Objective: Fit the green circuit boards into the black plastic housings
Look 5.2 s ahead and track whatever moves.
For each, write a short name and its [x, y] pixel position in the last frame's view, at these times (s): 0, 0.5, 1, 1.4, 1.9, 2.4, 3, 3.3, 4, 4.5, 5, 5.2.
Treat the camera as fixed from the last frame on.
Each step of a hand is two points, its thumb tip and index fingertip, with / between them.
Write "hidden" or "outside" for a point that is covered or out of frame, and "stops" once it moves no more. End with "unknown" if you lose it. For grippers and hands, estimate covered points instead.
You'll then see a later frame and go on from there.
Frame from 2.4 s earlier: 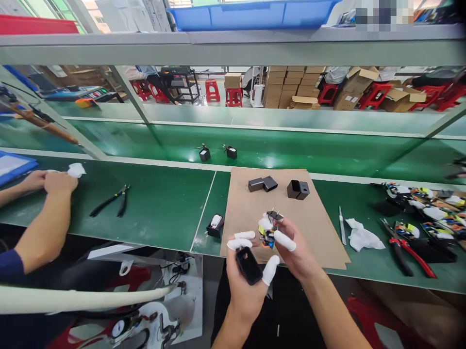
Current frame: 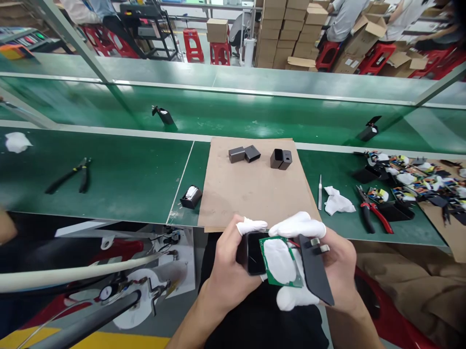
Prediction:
green circuit board with plug cap: [282, 261] [272, 260] [269, 258] [267, 257] [289, 259] [270, 258] [264, 256] [263, 256] [282, 268] [268, 263] [265, 262] [264, 260]
left hand: [272, 259]/[267, 232] [274, 259]/[270, 231] [280, 262]/[270, 230] [280, 260]/[272, 232] [273, 257]/[265, 230] [281, 263]/[271, 228] [286, 273]/[268, 228] [282, 268]/[266, 228] [276, 265]/[267, 233] [283, 269]/[271, 233] [287, 281]/[268, 232] [283, 271]/[271, 233]
right hand: [272, 311]/[283, 238] [260, 284]/[271, 242] [260, 279]/[269, 240] [259, 277]/[267, 240] [283, 301]/[296, 235] [262, 278]/[274, 238] [259, 270]/[263, 237] [261, 271]/[263, 239] [270, 307]/[287, 244] [263, 280]/[272, 243] [262, 279]/[267, 244] [262, 277]/[264, 242]

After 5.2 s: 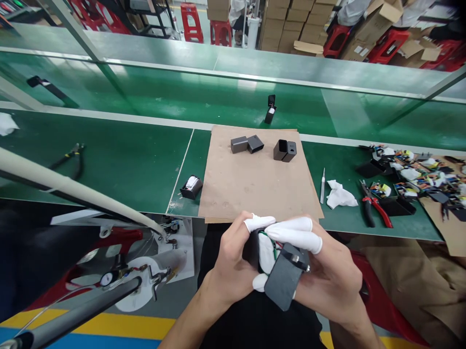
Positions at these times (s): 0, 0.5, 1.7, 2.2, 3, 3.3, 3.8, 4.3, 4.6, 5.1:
black plastic housing: [253, 248] [260, 246] [257, 218] [256, 216] [259, 218] [260, 218] [264, 196] [261, 190] stops
green circuit board with plug cap: [270, 254] [269, 252] [256, 195] [252, 201] hidden hidden [274, 190] [265, 187] [269, 193] [266, 189]
left hand: [289, 265]/[277, 226] [301, 266]/[271, 246] [256, 239]/[248, 209] [253, 228]/[243, 214] [256, 211]/[252, 205] [258, 212]/[251, 206] [248, 202]/[241, 187] [245, 195]/[243, 193] stops
right hand: [266, 269]/[272, 236] [255, 271]/[261, 223] [265, 225]/[269, 200] [268, 205]/[262, 202] [268, 225]/[262, 215] [269, 225]/[263, 214] [266, 214]/[277, 199] [263, 200]/[261, 190] [268, 203]/[265, 195] [268, 202]/[264, 193]

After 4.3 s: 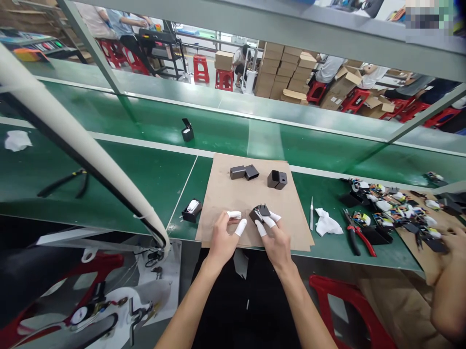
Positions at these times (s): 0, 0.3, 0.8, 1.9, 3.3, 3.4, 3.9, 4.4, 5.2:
black plastic housing: [258, 215] [262, 219] [261, 217] [278, 219] [270, 220] [271, 218] [274, 219] [285, 216] [277, 215]
green circuit board with plug cap: [262, 212] [265, 218] [263, 215] hidden [271, 217] [273, 215] [286, 213] [283, 213] [278, 212]
right hand: [261, 225]/[259, 215] [265, 228]/[262, 220] [264, 227]/[262, 218] [285, 220]/[278, 216] [273, 229]/[270, 222] [275, 228]/[272, 220] [282, 225]/[281, 215] [292, 219]/[287, 220] [280, 224]/[278, 218]

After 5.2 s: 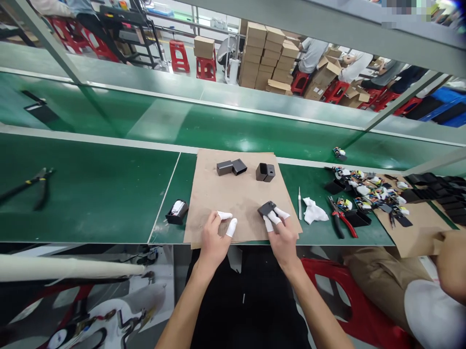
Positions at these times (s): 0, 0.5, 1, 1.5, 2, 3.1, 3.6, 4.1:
black plastic housing: [267, 210] [265, 211] [268, 210] [280, 216] [277, 210] [275, 216] [271, 234] [265, 236]
left hand: [233, 221]/[233, 220] [233, 220]/[233, 220] [233, 220]/[233, 220] [234, 220]/[234, 220] [235, 220]/[235, 219] [240, 224]/[239, 221] [276, 245]/[266, 218] [276, 253]/[263, 224]
right hand: [270, 219]/[267, 214] [268, 219]/[265, 214] [272, 219]/[271, 214] [288, 216]/[282, 210] [288, 214]/[284, 212] [283, 218]/[276, 217] [275, 230]/[269, 225] [275, 231]/[267, 228]

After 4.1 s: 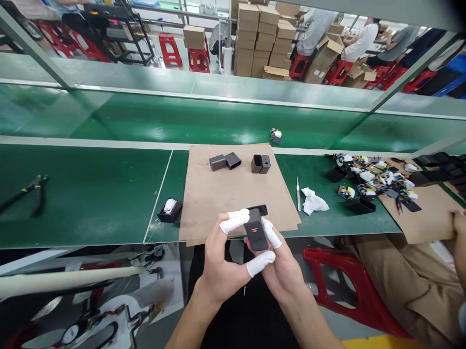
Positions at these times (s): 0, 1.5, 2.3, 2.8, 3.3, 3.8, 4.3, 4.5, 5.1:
black plastic housing: [255, 231] [264, 214] [259, 194] [272, 187] [247, 116] [214, 112] [205, 120] stops
green circuit board with plug cap: hidden [271, 204] [259, 193] hidden hidden hidden hidden hidden [203, 112]
black plastic housing: [218, 162] [218, 162] [218, 162] [218, 162] [218, 162] [218, 162] [218, 162] [218, 162] [225, 207]
green circuit board with plug cap: [276, 136] [276, 136] [276, 136] [276, 136] [276, 136] [276, 136] [136, 76] outside [255, 192]
left hand: [266, 248]/[249, 219] [257, 231]/[250, 212] [230, 204]/[230, 204] [232, 206]/[233, 206] [231, 207]/[233, 208] [225, 207]/[230, 210] unknown
right hand: [265, 225]/[258, 222] [266, 221]/[269, 211] [258, 208]/[258, 204] [276, 195]/[272, 192] [258, 141]/[261, 144] [223, 126]/[224, 123] [182, 132]/[181, 126] [187, 117]/[190, 112] [258, 193]/[256, 174]

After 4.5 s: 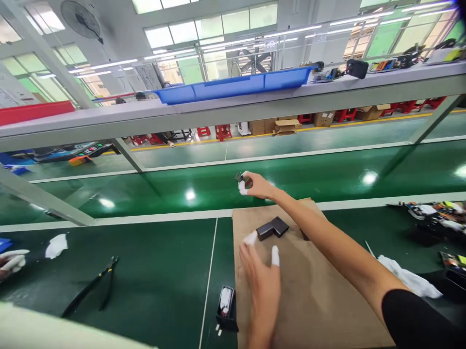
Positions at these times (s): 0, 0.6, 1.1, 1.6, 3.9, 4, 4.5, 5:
black plastic housing: [265, 231] [302, 303] outside outside outside outside outside outside
green circuit board with plug cap: [245, 182] [369, 301] [393, 341] outside outside outside outside hidden
left hand: [271, 250]/[260, 239] [321, 309]/[299, 292] outside/[328, 342] outside [324, 324]/outside [327, 331]/outside outside outside
right hand: [238, 189]/[238, 183] [367, 305]/[341, 261] outside/[386, 305] outside outside outside/[356, 348] outside unknown

